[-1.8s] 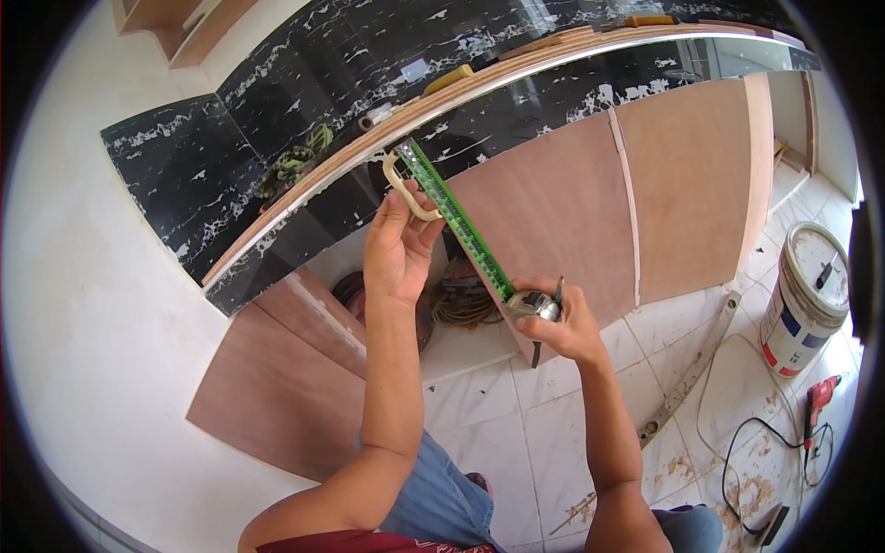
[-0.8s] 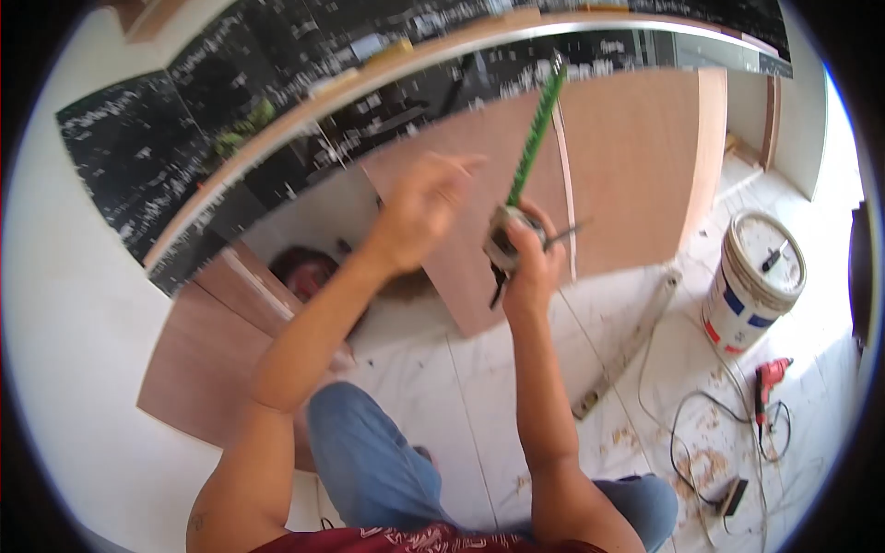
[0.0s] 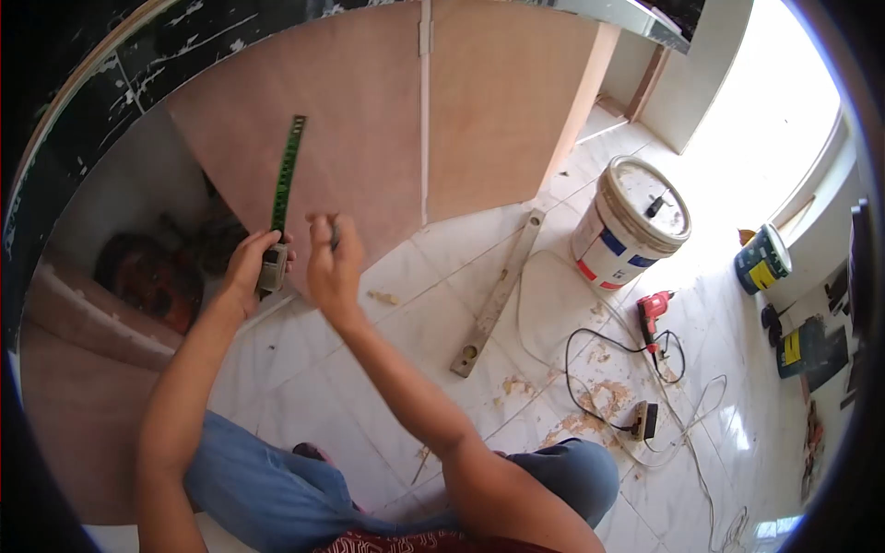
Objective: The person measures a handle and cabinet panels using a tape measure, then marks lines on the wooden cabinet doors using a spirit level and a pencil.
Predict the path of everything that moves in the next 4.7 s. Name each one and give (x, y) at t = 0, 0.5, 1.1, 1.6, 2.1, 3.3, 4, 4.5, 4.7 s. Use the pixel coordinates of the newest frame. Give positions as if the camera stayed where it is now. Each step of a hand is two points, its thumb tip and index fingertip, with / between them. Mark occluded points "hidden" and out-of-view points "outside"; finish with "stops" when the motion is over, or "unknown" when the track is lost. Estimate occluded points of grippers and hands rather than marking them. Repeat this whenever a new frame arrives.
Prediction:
tape measure with green blade: (272, 265) (266, 289) (255, 265) (239, 218) (126, 213) hidden (307, 136) (285, 103) (285, 103)
blue pencil: (335, 235) (261, 272) (281, 266) (282, 219) (359, 246) (348, 252) (417, 221) (389, 274) (389, 272)
left hand: (279, 233)/(291, 237) (267, 293)/(261, 291) (272, 280)/(260, 259) (271, 234)/(236, 185) (156, 210)/(114, 183) unknown
right hand: (316, 219)/(315, 213) (277, 285)/(274, 273) (280, 289)/(281, 284) (272, 245)/(272, 241) (361, 258)/(362, 254) (341, 259)/(339, 253) (400, 211)/(397, 235) (381, 284)/(382, 256) (380, 231)/(377, 206)

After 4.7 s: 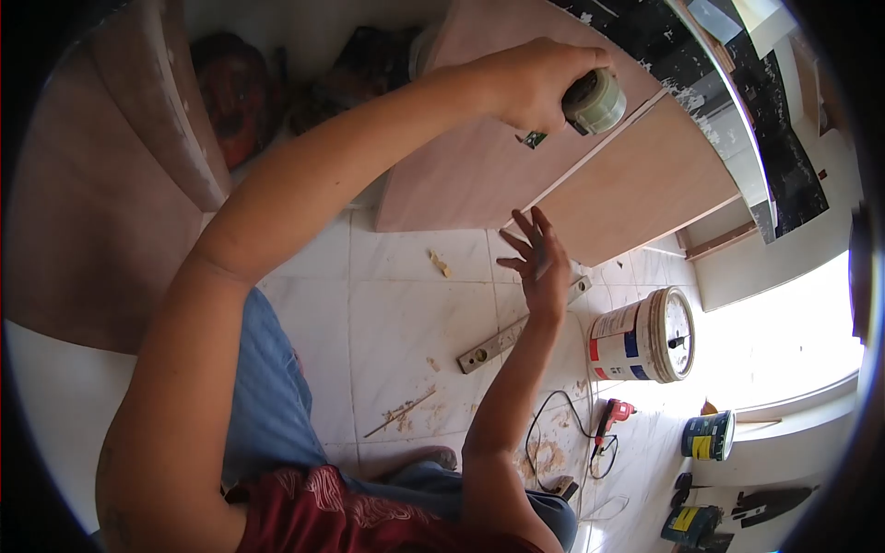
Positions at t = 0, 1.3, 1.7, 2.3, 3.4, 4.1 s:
tape measure with green blade: (595, 101) (640, 236) hidden hidden (480, 226) outside
blue pencil: (492, 257) (658, 267) hidden hidden (464, 266) (764, 60)
pinkish plywood cabinet door: (477, 152) (477, 152) (477, 152) hidden (487, 180) (523, 155)
left hand: (560, 118)/(608, 79) (607, 208)/(642, 152) (486, 49)/(496, 32) unknown
right hand: (539, 232)/(538, 207) (649, 260)/(636, 191) unknown

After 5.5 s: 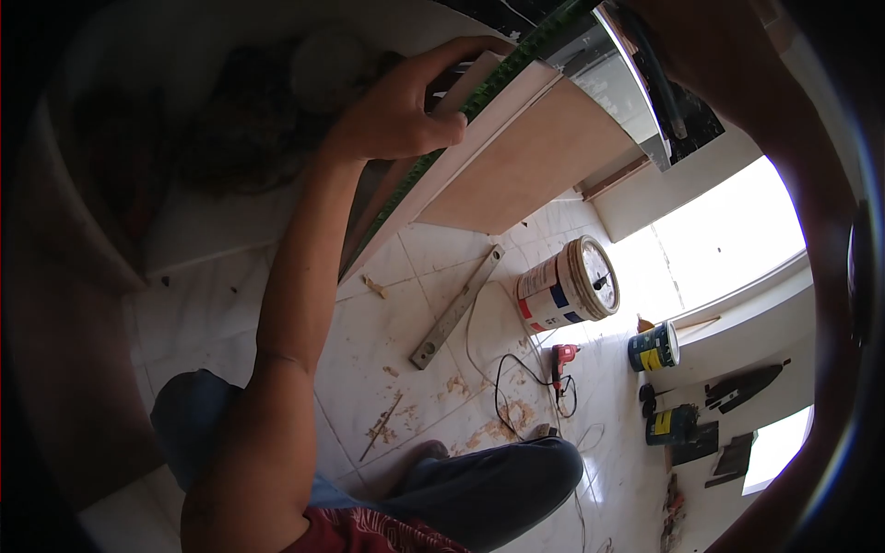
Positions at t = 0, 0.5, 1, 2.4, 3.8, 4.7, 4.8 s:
tape measure with green blade: (570, 17) (580, 30) (658, 90) (532, 255) (380, 273) (344, 204) (341, 205)
blue pencil: (664, 91) (668, 101) (686, 155) (525, 257) (457, 362) hidden hidden
pinkish plywood cabinet door: (418, 173) (416, 178) (430, 136) (396, 122) stops
left hand: (457, 124)/(498, 47) (462, 127)/(508, 56) (444, 85)/(467, 23) (371, 264)/(385, 246) (399, 242)/(397, 250) (347, 191)/(352, 181) (344, 193)/(349, 184)
right hand: (625, 2)/outside (620, 19)/outside (659, 99)/(642, 82) (516, 258)/(511, 247) (463, 319)/(456, 300) (255, 300)/(235, 274) (266, 297)/(245, 269)

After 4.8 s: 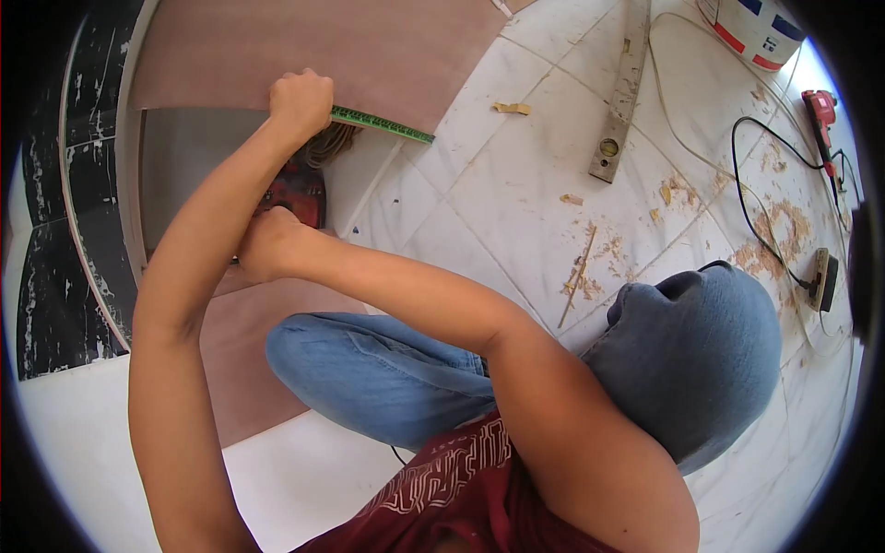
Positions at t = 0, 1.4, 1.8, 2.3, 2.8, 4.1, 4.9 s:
tape measure with green blade: (326, 112) (223, 87) stops
blue pencil: hidden (338, 116) (355, 95) (353, 86) (346, 94) (352, 88) (350, 86)
left hand: (314, 106)/(311, 97) (220, 81)/(213, 78) stops
right hand: (243, 264)/(241, 251) (308, 115)/(303, 118) (327, 90)/(323, 88) stops

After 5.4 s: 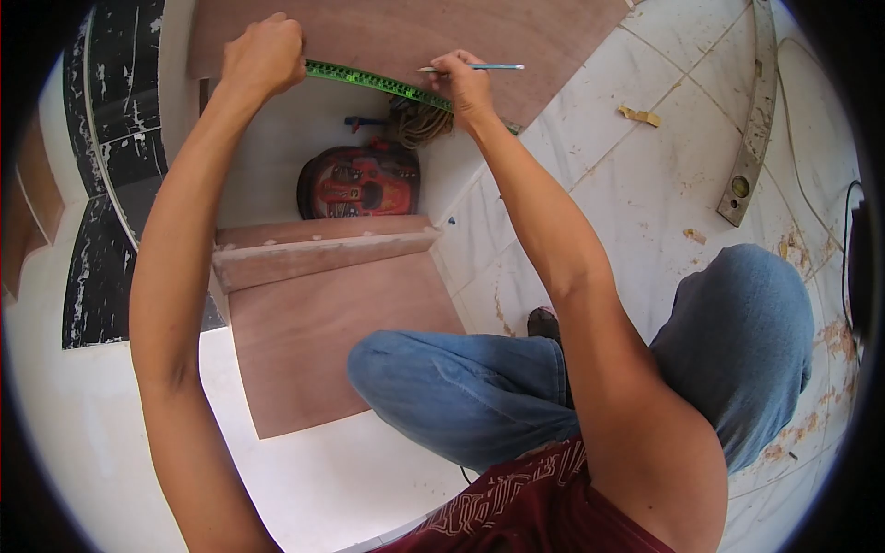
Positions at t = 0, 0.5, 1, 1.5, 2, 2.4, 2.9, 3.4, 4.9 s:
tape measure with green blade: (300, 66) (289, 64) (281, 75) (279, 79) (281, 72) (287, 68) (290, 68) stops
blue pencil: (473, 66) (495, 91) (415, 80) (441, 67) (444, 64) (441, 61) (447, 61) (444, 62) (496, 67)
left hand: (291, 57)/(288, 52) (285, 59)/(286, 52) (284, 74)/(279, 65) (277, 74)/(275, 68) (279, 69)/(279, 59) (285, 65)/(281, 58) (284, 61)/(283, 50) stops
right hand: (440, 61)/(435, 67) (485, 111)/(488, 110) (421, 99)/(423, 91) (423, 91)/(423, 89) (424, 89)/(424, 87) (423, 88)/(425, 86) (423, 89)/(425, 86) (424, 88)/(426, 86) (467, 62)/(449, 78)

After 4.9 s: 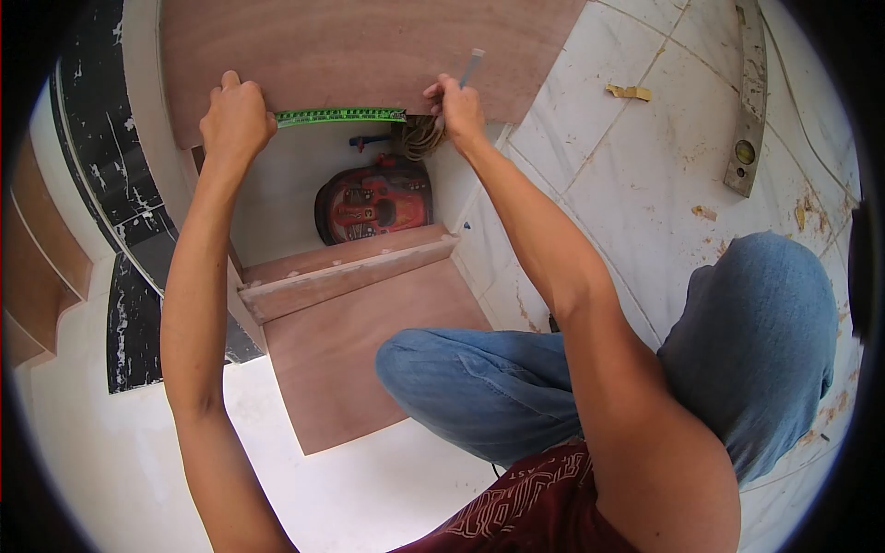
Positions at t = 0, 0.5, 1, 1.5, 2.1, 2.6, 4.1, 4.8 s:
blue pencil: (467, 73) (455, 89) (410, 87) (444, 68) (438, 77) (440, 79) (432, 85) (431, 86)
right hand: (436, 75)/(424, 95) (421, 82)/(413, 87) (380, 88)/(375, 92) (416, 65)/(406, 71) (407, 78)/(402, 82) (407, 82)/(405, 87) (399, 90)/(399, 97) (398, 90)/(398, 97)

